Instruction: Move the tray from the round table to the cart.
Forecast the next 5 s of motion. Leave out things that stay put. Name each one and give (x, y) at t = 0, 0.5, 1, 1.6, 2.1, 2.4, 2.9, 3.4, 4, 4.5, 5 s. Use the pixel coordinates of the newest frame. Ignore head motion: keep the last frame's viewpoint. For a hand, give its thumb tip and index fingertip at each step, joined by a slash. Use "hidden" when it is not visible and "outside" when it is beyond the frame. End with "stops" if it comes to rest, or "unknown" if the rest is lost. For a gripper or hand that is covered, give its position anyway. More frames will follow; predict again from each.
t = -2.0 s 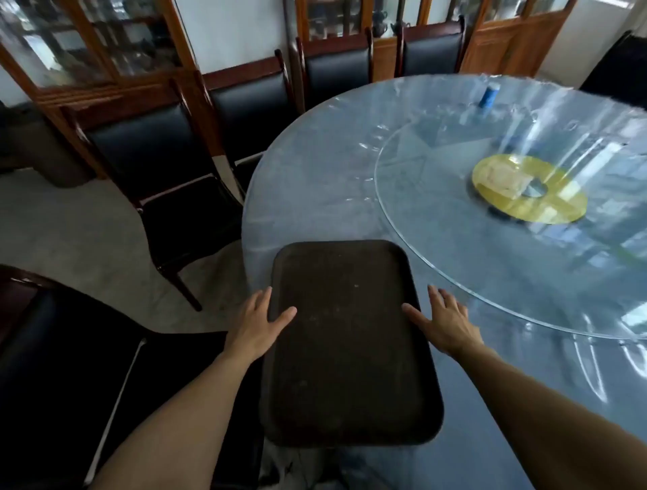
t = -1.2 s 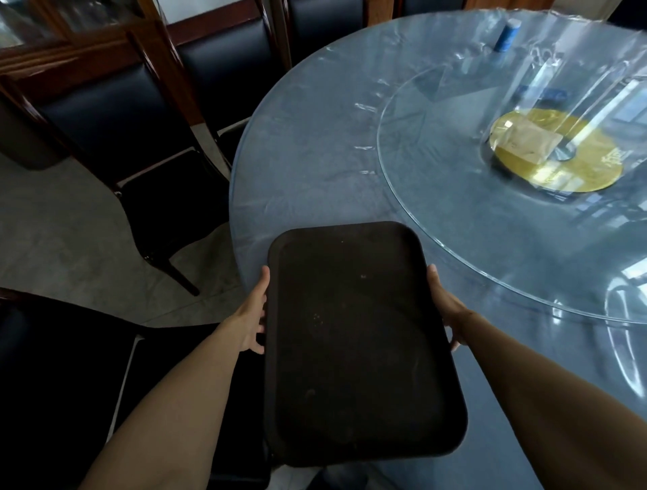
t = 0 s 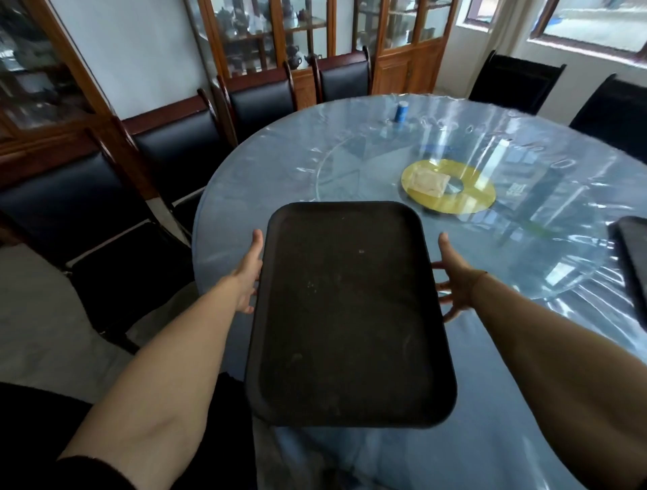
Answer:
dark brown plastic tray: (349, 308) (445, 324) outside hidden hidden hidden hidden hidden hidden hidden hidden
left hand: (257, 229)/(279, 266) (365, 210)/(379, 258) (599, 268)/(588, 331) outside unknown
right hand: (440, 230)/(425, 267) (608, 265)/(549, 300) outside unknown

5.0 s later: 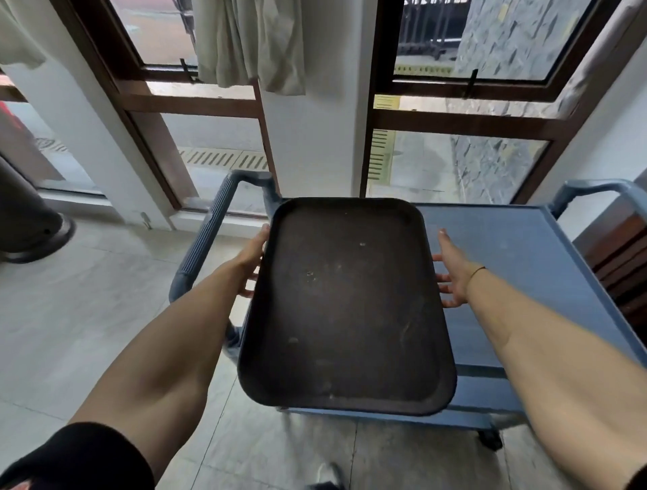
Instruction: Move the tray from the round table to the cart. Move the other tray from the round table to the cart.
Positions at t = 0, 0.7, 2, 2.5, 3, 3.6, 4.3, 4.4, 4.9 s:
dark brown plastic tray: (349, 300) (337, 311) (334, 311) (341, 318) stops
left hand: (269, 222)/(283, 260) (270, 252)/(278, 276) (263, 248)/(248, 251) (231, 271)/(207, 273) (79, 477)/outside unknown
right hand: (439, 227)/(421, 262) (414, 249)/(400, 280) (373, 230)/(383, 231) (339, 228)/(344, 216) (224, 318)/(218, 288) outside unknown

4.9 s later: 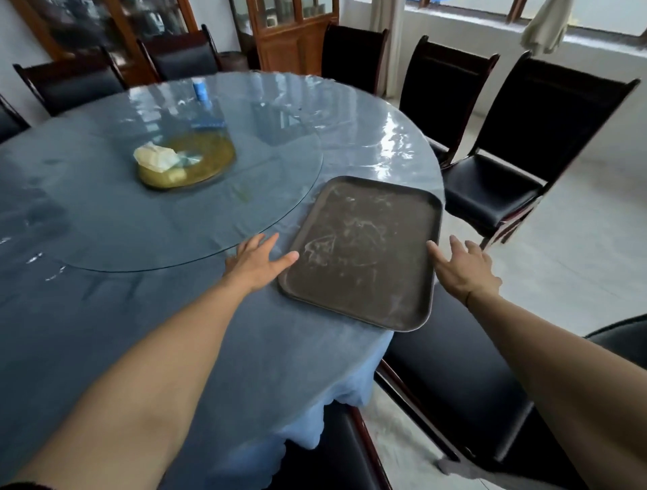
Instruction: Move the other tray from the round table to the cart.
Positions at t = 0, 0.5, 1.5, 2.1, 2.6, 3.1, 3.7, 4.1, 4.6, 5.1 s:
dark brown tray with white scuffs: (366, 249) (367, 256) (373, 254) (386, 273) (445, 350) outside hidden hidden hidden hidden
left hand: (297, 251)/(277, 231) (312, 214)/(302, 224) (312, 184)/(309, 216) (287, 154)/(287, 217) (291, 123)/(295, 237) (583, 177)/(465, 304) unknown
right hand: (429, 241)/(450, 239) (428, 221)/(436, 240) (452, 200)/(436, 222) (550, 178)/(494, 231) outside unknown

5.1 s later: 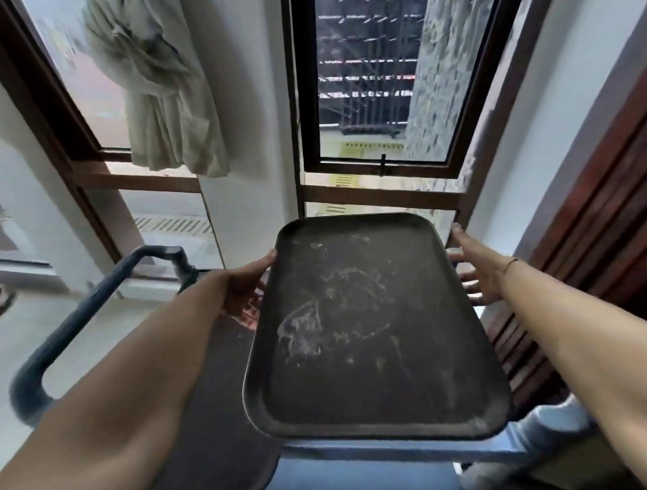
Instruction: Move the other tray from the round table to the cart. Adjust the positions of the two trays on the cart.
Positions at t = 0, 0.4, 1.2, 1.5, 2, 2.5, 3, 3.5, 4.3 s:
dark brown plastic tray: (207, 414) (207, 414) (207, 414) (207, 414) (207, 414) (207, 414) (207, 414) (207, 414) (147, 377)
dark brown tray with white scuffs: (369, 318) (401, 349) (403, 390) (405, 392) (408, 391) (408, 381) stops
left hand: (278, 249)/(279, 303) (324, 281)/(321, 332) (333, 329)/(331, 373) (334, 334)/(333, 377) (328, 333)/(314, 350) (249, 374)/(231, 362) (153, 423)/(152, 396) outside/(161, 438) (157, 464)/(176, 411)
right hand: (451, 222)/(436, 261) (483, 265)/(467, 295) (474, 312)/(464, 344) (474, 319)/(465, 348) (449, 319)/(456, 329) (341, 327)/(352, 320) (227, 383)/(249, 363) outside/(192, 446) (181, 466)/(188, 425)

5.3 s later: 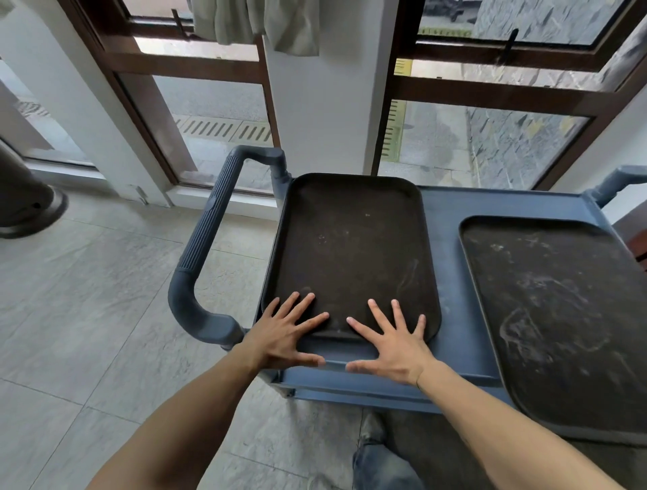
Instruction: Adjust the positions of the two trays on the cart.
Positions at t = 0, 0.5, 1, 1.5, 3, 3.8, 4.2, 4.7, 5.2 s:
dark brown plastic tray: (353, 255) (353, 265) (351, 270) stops
dark brown tray with white scuffs: (564, 315) (564, 315) (564, 315) (564, 315) (575, 319) (566, 280) (555, 269) (562, 268) (568, 268)
left hand: (322, 362)/(327, 309) (309, 365)/(325, 327) (309, 367)/(322, 334) (368, 388)/(353, 333) (604, 453)/(577, 378) (584, 379)/(554, 320) (562, 363)/(540, 308) (563, 364)/(538, 312) (543, 391)/(549, 334)
right hand: (347, 368)/(349, 316) (357, 372)/(350, 329) (362, 379)/(354, 339) (400, 386)/(401, 337) outside (632, 381)/(611, 333) (609, 363)/(593, 319) (635, 393)/(597, 332) (626, 403)/(599, 339)

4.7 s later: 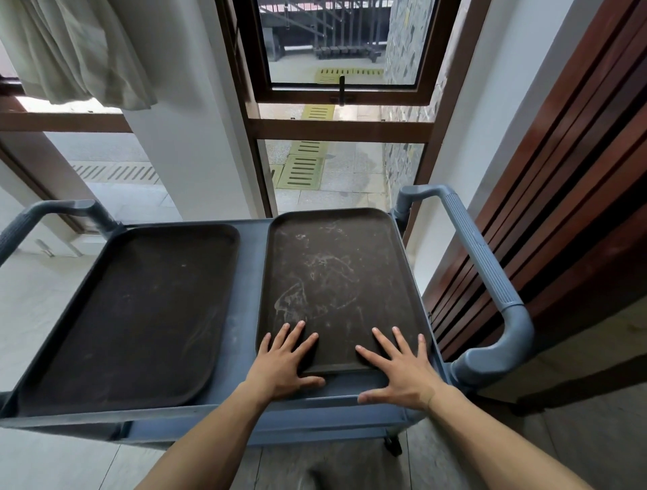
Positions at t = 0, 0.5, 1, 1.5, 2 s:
dark brown tray with white scuffs: (339, 286) (341, 285) (343, 302) stops
left hand: (322, 379)/(315, 330) (305, 408)/(316, 351) (298, 399)/(315, 372) (298, 437)/(305, 381) (201, 429)/(208, 371)
right hand: (359, 398)/(358, 343) (375, 408)/(359, 349) (378, 398)/(362, 367) (358, 415)/(370, 372) (282, 416)/(303, 377)

